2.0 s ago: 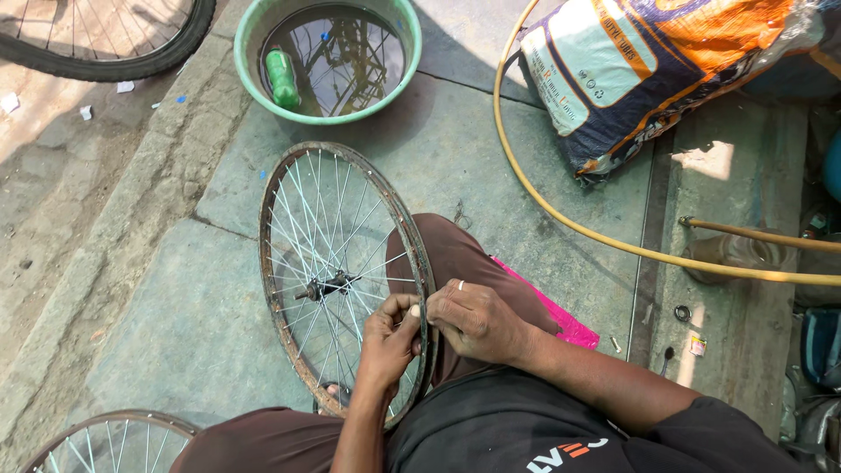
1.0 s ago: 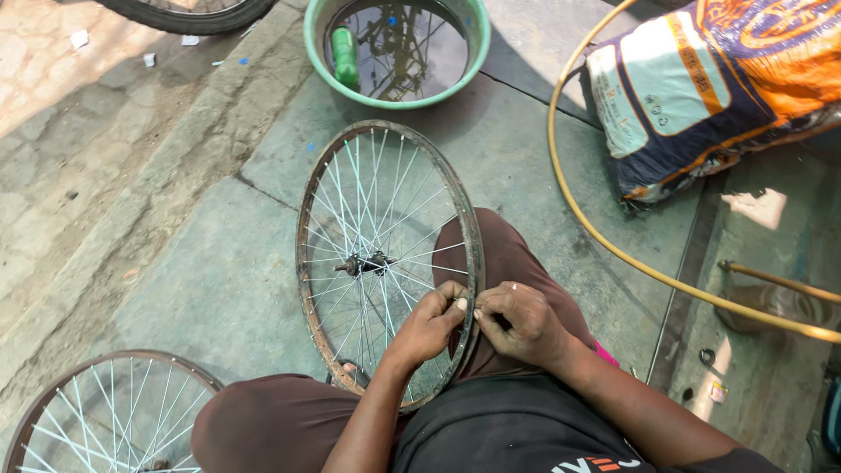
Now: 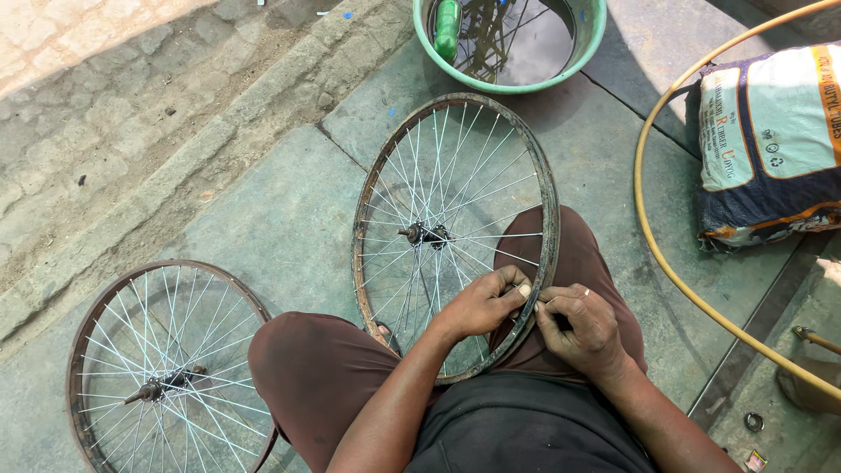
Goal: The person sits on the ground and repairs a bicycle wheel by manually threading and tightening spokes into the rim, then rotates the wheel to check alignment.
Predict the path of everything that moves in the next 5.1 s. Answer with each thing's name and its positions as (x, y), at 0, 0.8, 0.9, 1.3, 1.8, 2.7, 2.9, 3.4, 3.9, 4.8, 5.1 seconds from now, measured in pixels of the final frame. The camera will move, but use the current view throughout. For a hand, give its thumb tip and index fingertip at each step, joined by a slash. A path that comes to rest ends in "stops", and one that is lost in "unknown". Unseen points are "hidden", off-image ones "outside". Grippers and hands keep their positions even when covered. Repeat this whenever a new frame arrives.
rusty spoked bicycle wheel: (453, 238) (455, 234) (456, 234) (456, 235) (456, 237) (453, 227) (456, 232) (458, 234) (455, 234) (444, 208) (446, 212)
left hand: (531, 290)/(525, 297) (531, 293)/(534, 290) (533, 291)/(535, 292) (535, 289)/(534, 295) (536, 280)/(530, 294) (529, 272)/(520, 290) (530, 278)/(526, 291) (532, 275)/(521, 291) (526, 267)/(515, 275) (449, 254)/(454, 265) (432, 256)/(425, 263)
right hand: (537, 300)/(550, 308) (539, 297)/(557, 302) (537, 298)/(554, 305) (540, 299)/(551, 307) (541, 300)/(553, 303) (573, 273)/(596, 267) (573, 278)/(596, 272) (568, 281)/(586, 277) (564, 280)/(580, 277) (463, 305)/(433, 280) (450, 287)/(457, 279)

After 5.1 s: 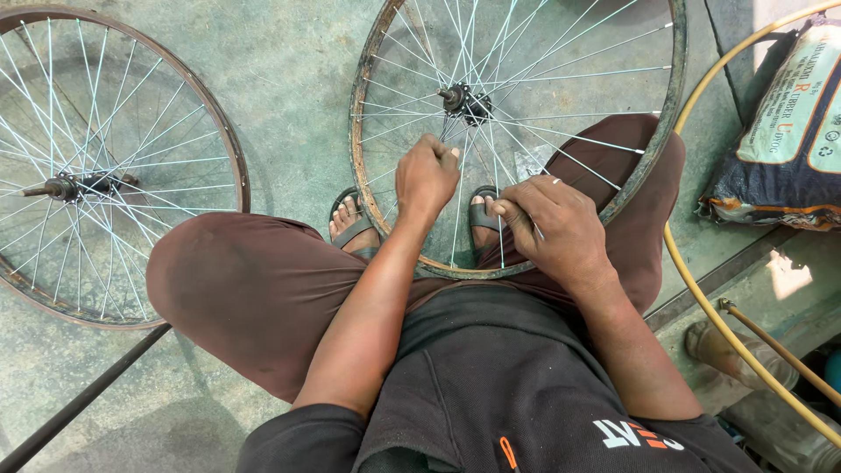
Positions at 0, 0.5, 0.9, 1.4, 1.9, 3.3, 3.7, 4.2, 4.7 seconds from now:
left hand: (457, 149)/(444, 153) (453, 146)/(441, 137) (447, 130)/(434, 133) (442, 150)/(418, 135) (440, 157)/(429, 158) (441, 134)/(426, 134) (433, 145)/(435, 123) (445, 146)/(431, 139) (437, 153)/(431, 142)
right hand: (494, 202)/(506, 196) (491, 206)/(502, 202) (490, 204)/(501, 200) (510, 180)/(518, 182) (506, 180)/(517, 182) (455, 183)/(463, 168) (467, 158)/(470, 146) (457, 143)/(469, 127) (455, 135)/(449, 130)

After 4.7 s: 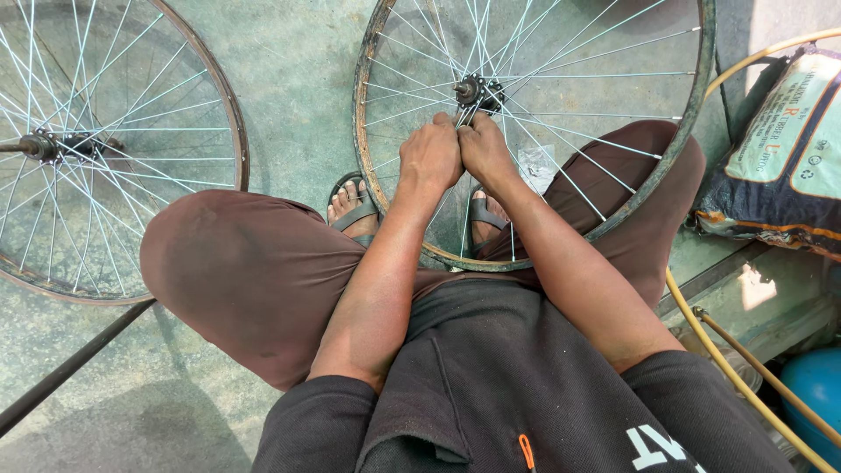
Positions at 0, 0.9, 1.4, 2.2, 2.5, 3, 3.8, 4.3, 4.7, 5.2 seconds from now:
rusty spoked bicycle wheel: (528, 92) (527, 108) (529, 111) (531, 115) (529, 114) (528, 105) (517, 101) (516, 109) (514, 114) (535, 102)
left hand: (446, 141)/(440, 129) (451, 143)/(445, 132) (446, 144)/(446, 126) (455, 118)/(443, 132) (430, 126)/(426, 117) (453, 121)/(439, 125) (392, 155)/(393, 148) (467, 124)/(455, 142) (478, 138)/(481, 147) (477, 141)/(463, 155)
right hand: (465, 125)/(459, 120) (461, 142)/(451, 130) (458, 143)/(449, 123) (454, 129)/(454, 128) (448, 145)/(447, 151) (501, 167)/(504, 165) (504, 164)/(507, 166) (496, 164)/(500, 164) (498, 163)/(495, 159) (593, 211)/(640, 187)

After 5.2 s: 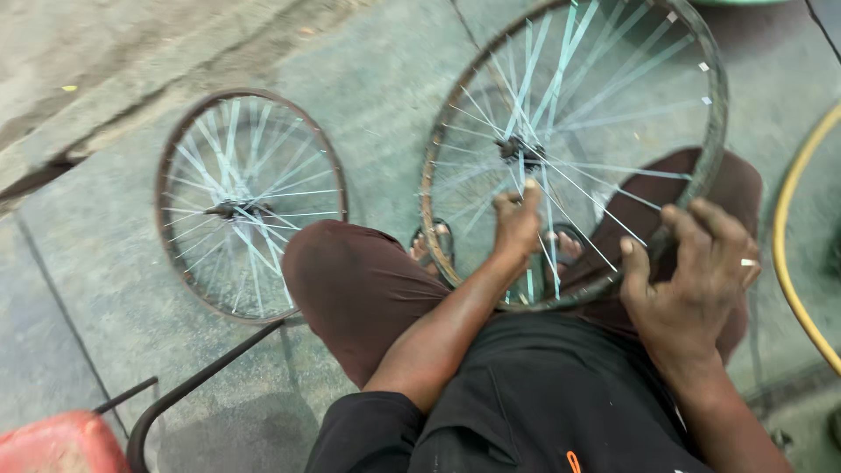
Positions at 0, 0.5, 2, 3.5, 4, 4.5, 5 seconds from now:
rusty spoked bicycle wheel: (569, 147) (575, 150) (579, 138) (576, 165) (583, 167) (585, 165) (590, 158)
left hand: (530, 186)/(522, 200) (551, 195)/(547, 197) (582, 221)/(569, 208) (602, 229)/(577, 217) (602, 231)/(580, 216) (601, 229)/(579, 216) (593, 232)/(555, 227)
right hand: (628, 244)/(668, 216) (664, 178)/(689, 126) (619, 225)/(620, 222) (643, 271)/(667, 265) stops

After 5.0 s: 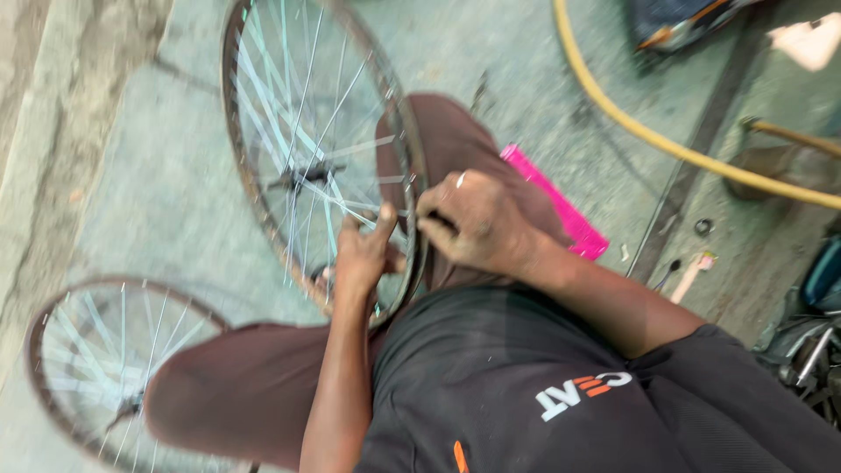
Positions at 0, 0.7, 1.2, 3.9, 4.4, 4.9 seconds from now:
rusty spoked bicycle wheel: (323, 160) (330, 166) (328, 178) (364, 146) (403, 179) (348, 163)
left hand: (390, 209)/(376, 217) (421, 206)/(410, 182) (424, 191)/(416, 177) (451, 171)/(444, 162) (413, 190)/(392, 177) (400, 212)/(370, 208)
right hand: (422, 226)/(426, 215) (440, 208)/(443, 197) (437, 215)/(443, 208) (481, 162)/(493, 149) unknown

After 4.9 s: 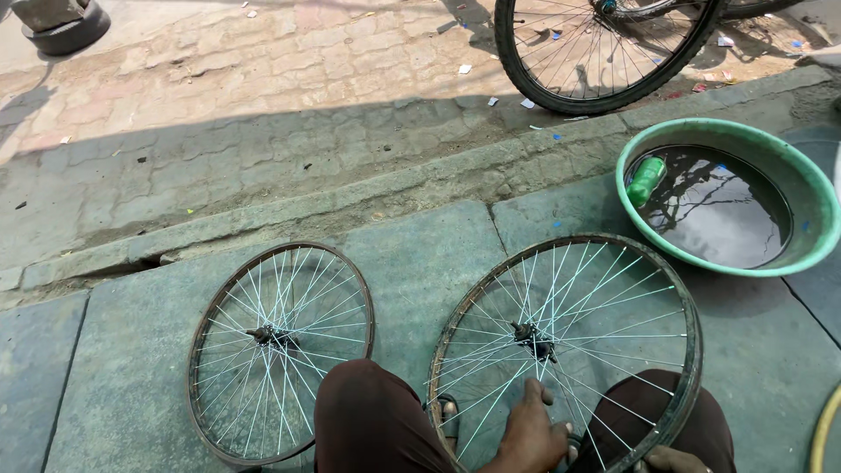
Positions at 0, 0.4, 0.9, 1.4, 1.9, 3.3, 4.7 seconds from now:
rusty spoked bicycle wheel: (564, 360) (563, 368) (574, 340) (581, 341) (586, 321) (579, 341) (579, 355)
left hand: (562, 425)/(544, 399) (547, 418)/(533, 402) (565, 419)/(557, 422) (597, 424)/(588, 402) (588, 422)/(580, 399) (606, 427)/(595, 403) (622, 443)/(605, 412)
right hand: (639, 454)/(654, 452) (633, 450)/(647, 448) (629, 432)/(643, 436) (673, 393)/(694, 392) (655, 450)/(659, 439) (662, 470)/(664, 459) (639, 465)/(653, 452)

